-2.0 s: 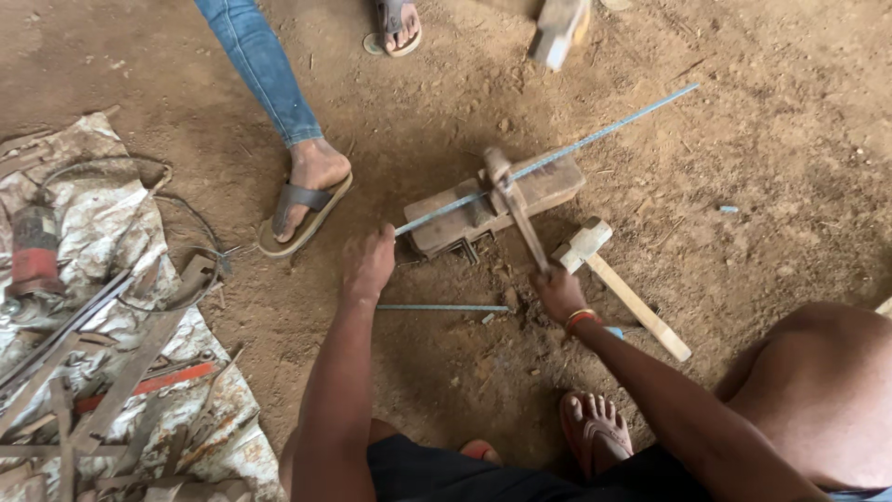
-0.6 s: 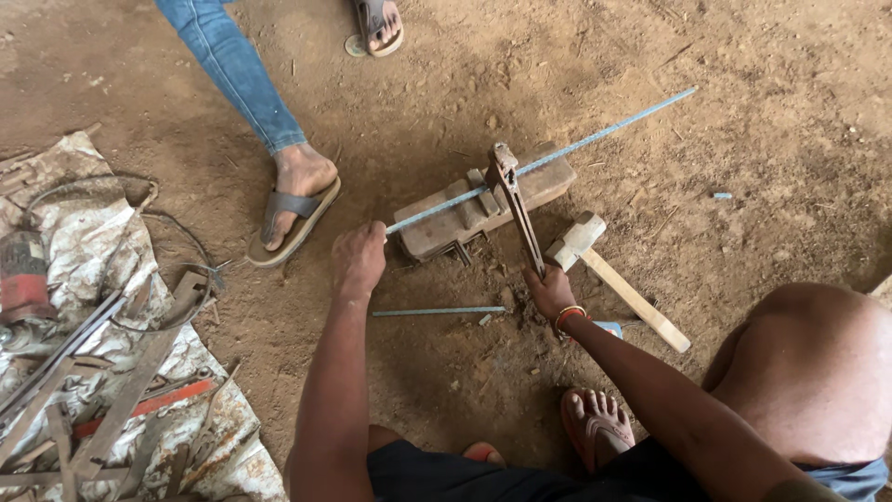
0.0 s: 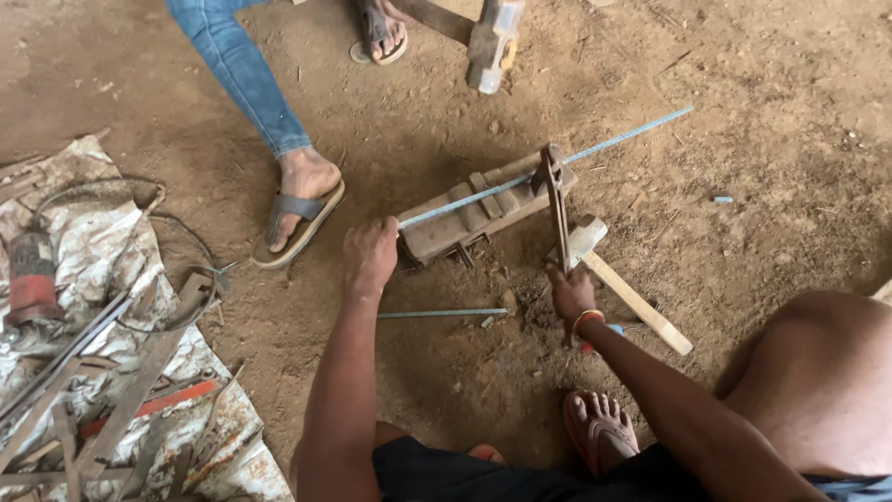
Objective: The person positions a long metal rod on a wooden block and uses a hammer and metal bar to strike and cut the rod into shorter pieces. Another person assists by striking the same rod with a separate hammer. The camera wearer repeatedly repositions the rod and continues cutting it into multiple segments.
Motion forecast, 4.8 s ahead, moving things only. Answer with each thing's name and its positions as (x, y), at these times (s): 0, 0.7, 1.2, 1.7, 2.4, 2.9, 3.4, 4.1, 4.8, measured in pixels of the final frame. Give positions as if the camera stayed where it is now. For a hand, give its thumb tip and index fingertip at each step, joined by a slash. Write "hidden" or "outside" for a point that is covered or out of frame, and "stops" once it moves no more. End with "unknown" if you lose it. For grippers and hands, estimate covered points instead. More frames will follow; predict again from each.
long ribbed metal rod: (544, 170) (546, 168) (544, 166) (544, 166) (544, 165) (545, 165) (546, 161) (546, 163) (613, 154)
rusty chisel with long metal handle: (557, 212) (523, 213) (524, 215) (522, 216) (534, 206) (519, 213) (519, 216) (521, 216) (533, 241)
left hand: (390, 229)/(391, 230) (379, 236)/(379, 234) (378, 238)/(377, 236) (378, 235)/(377, 236) (378, 234)/(378, 235) (376, 235)/(374, 233) (375, 234)/(375, 235) (376, 236)/(376, 238) (362, 278)/(356, 274)
right hand: (550, 269)/(553, 287) (525, 269)/(537, 290) (527, 269)/(534, 285) (526, 270)/(535, 292) (539, 264)/(546, 281) (522, 270)/(532, 286) (526, 275)/(528, 280) (529, 276)/(527, 281) (533, 299)/(533, 302)

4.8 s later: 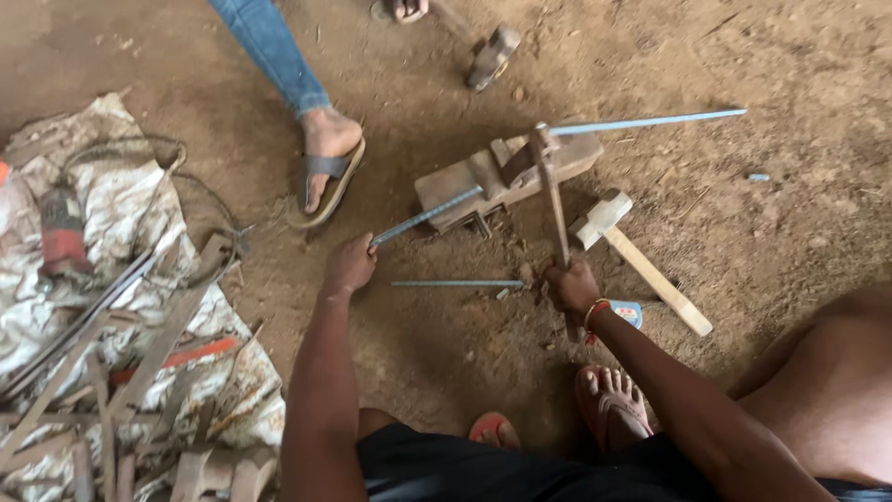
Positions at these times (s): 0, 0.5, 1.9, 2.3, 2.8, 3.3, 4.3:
long ribbed metal rod: (647, 121) (647, 121) (550, 181) (495, 226) (489, 224) (498, 219) (502, 213)
short ribbed metal rod: (424, 216) (460, 281) (471, 209) (485, 253) (472, 259) (484, 245) (489, 278)
rusty chisel with long metal handle: (555, 209) (640, 233) (637, 243) stops
left hand: (379, 243)/(373, 239) (411, 284)/(409, 281) (462, 249)/(470, 248) (488, 272)/(486, 258) (474, 277)/(476, 259) (480, 278)/(480, 255) (492, 309)/(476, 287)
right hand: (550, 271)/(551, 273) (595, 251)/(603, 254) (487, 251)/(484, 255) (468, 313)/(471, 313) (477, 275)/(485, 265) (483, 210)/(476, 213) (494, 212)/(493, 217)

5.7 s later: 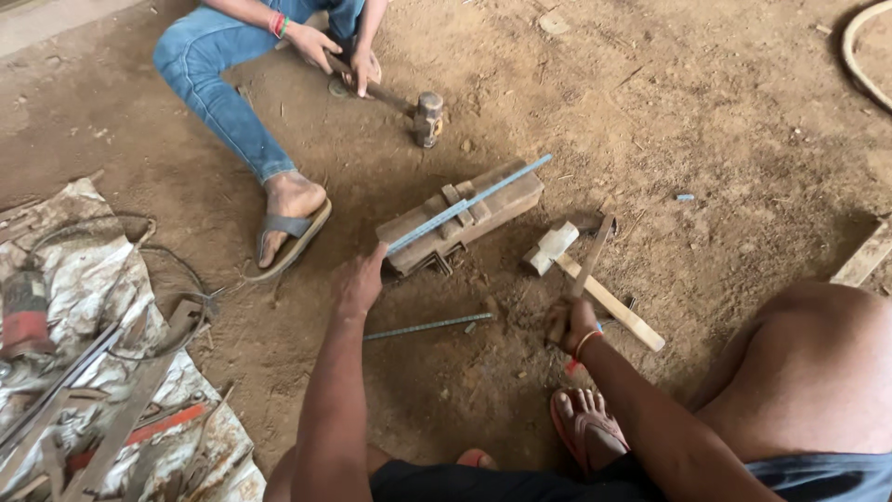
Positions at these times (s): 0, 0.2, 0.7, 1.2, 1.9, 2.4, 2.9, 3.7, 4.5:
rusty chisel with long metal handle: (594, 257) (597, 251) (524, 210) (495, 226) (501, 228) (497, 230) (498, 231) (514, 208) (499, 221)
left hand: (374, 261)/(386, 240) (371, 265)/(381, 243) (368, 267)/(377, 247) (363, 266)/(377, 244) (361, 261)/(363, 256) stops
right hand: (554, 288)/(556, 299) (568, 278)/(570, 290) (529, 281)/(535, 298) (515, 292)/(524, 304) (519, 293)/(527, 306) (521, 293)/(527, 301) (522, 294)/(528, 302) (527, 281)/(536, 292) (518, 288)/(527, 302)

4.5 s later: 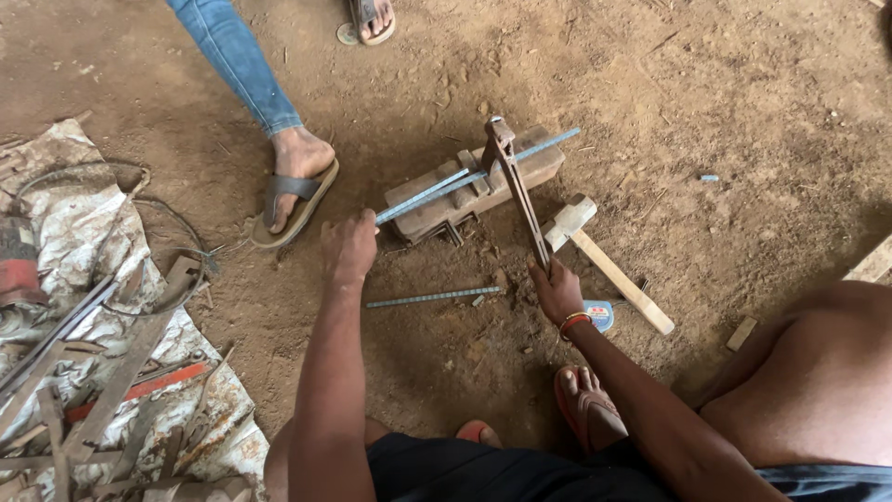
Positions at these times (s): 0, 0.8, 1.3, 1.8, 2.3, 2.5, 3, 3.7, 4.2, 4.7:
long ribbed metal rod: (477, 176) (492, 184) (488, 202) (483, 177) (478, 179) (479, 179) (479, 178) (488, 196) (468, 179) (469, 185)
rusty chisel with long metal handle: (520, 192) (493, 213) (511, 174) (526, 192) (518, 199) (513, 204) (518, 204) (558, 189) (531, 201) (513, 205)
left hand: (369, 224)/(368, 221) (371, 223)/(368, 223) (387, 233)/(378, 229) (380, 225)/(375, 225) (366, 228)/(367, 226) (368, 228)/(367, 228) (370, 226)/(368, 225) (382, 224)/(374, 228) (368, 214)/(365, 217) (365, 223)/(363, 222)
right hand: (531, 263)/(539, 278) (523, 274)/(526, 287) (529, 252)/(533, 258) (533, 255)/(542, 275) (532, 270)/(540, 280) (531, 271)/(540, 280) (530, 270)/(535, 277) (550, 263)/(555, 284) (534, 272)/(542, 291) (524, 271)/(534, 289)

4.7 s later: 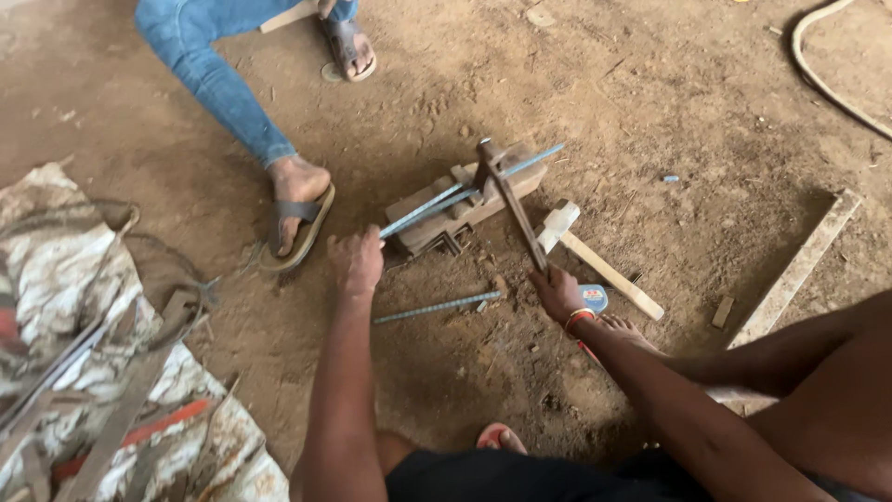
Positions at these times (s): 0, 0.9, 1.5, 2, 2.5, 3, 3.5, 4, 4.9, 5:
long ribbed metal rod: (472, 191) (472, 191) (473, 193) (473, 185) (469, 182) (468, 184) (478, 183) (489, 178) (427, 200) (431, 199)
short ribbed metal rod: (421, 209) (421, 207) (421, 209) (423, 206) (418, 216) (417, 222) (424, 211) (439, 198) (389, 254) (403, 252)
rusty chisel with long metal handle: (513, 208) (511, 217) (510, 216) (524, 217) (645, 226) (641, 239) stops
hammer with pale wooden handle: (599, 264) (599, 264) (599, 264) (599, 264) (599, 264) (585, 257) (569, 259) (569, 280) (542, 291) (542, 291)
left hand: (376, 235)/(374, 234) (379, 238)/(370, 232) (377, 239)/(368, 235) (379, 241)/(374, 233) (395, 248)/(388, 252) (393, 261)/(391, 257) (397, 243)/(390, 235) (413, 228)/(404, 223) (380, 290)/(372, 294) (401, 293)/(398, 296)
right hand: (529, 268)/(539, 285) (524, 276)/(532, 291) (526, 275)/(533, 292) (536, 280)/(539, 295) (624, 258)/(620, 263) (596, 277)/(603, 258) (564, 274)/(567, 276) (561, 295)/(561, 294) (524, 282)/(528, 288) (518, 275)/(531, 270)

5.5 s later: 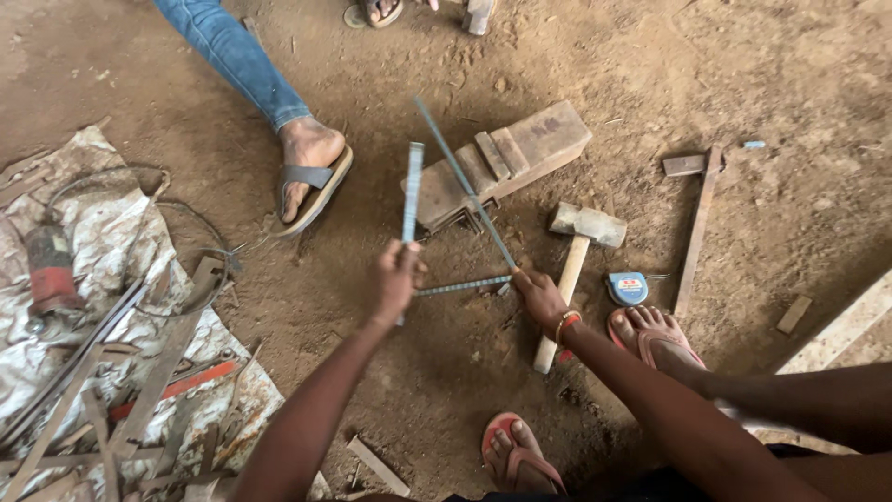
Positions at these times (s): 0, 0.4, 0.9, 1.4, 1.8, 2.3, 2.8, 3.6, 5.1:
long ribbed metal rod: (468, 190) (654, 95) (594, 89) (742, 86) (566, 78) (591, 150) (585, 176) (542, 213) (508, 148)
short ribbed metal rod: (410, 223) (367, 216) (382, 213) (379, 208) (389, 208) (389, 229) (385, 256) (388, 279) (388, 279)
rusty chisel with long metal handle: (698, 227) (698, 227) (698, 227) (698, 227) (698, 227) (698, 227) (698, 227) (698, 227) (745, 193)
left hand: (416, 244)/(422, 255) (376, 227)/(381, 238) (386, 227)/(392, 236) (386, 222)/(391, 231) (391, 229)/(394, 238) (390, 254)/(389, 264) (413, 271)/(407, 267) (512, 262)/(503, 269) (406, 200)/(415, 184)
right hand: (516, 270)/(514, 292) (642, 185)/(614, 203) (580, 162)/(567, 192) (667, 118)/(638, 150) (568, 162)/(573, 200) (585, 206)/(579, 238) (558, 232)/(557, 250) (532, 338)/(531, 332) (744, 248)/(746, 243)

